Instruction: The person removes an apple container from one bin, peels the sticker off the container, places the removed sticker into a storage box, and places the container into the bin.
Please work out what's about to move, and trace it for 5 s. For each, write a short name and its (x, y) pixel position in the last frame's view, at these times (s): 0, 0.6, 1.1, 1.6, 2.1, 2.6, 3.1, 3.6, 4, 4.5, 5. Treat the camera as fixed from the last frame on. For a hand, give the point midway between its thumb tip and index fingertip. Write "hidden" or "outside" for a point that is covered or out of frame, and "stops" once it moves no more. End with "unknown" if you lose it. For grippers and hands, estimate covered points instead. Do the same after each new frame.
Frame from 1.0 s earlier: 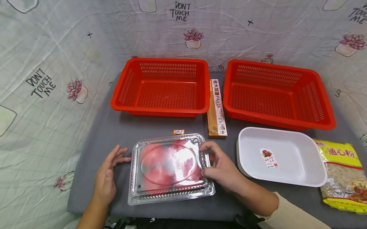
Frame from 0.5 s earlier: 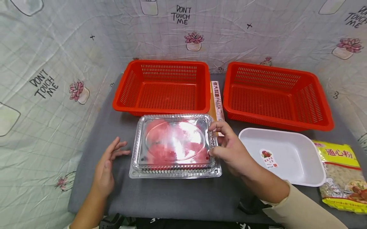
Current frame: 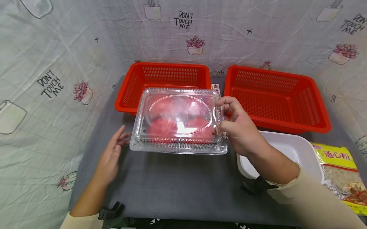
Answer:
clear plastic container of red apples: (179, 120) (177, 82) (171, 71) (164, 73) (161, 80) (157, 85) (158, 89) stops
left hand: (121, 136) (127, 111) (128, 110) stops
right hand: (216, 117) (213, 75) (202, 64) (190, 65) (181, 69) (176, 74) (177, 81) (178, 81) (178, 81) (179, 80) (179, 66)

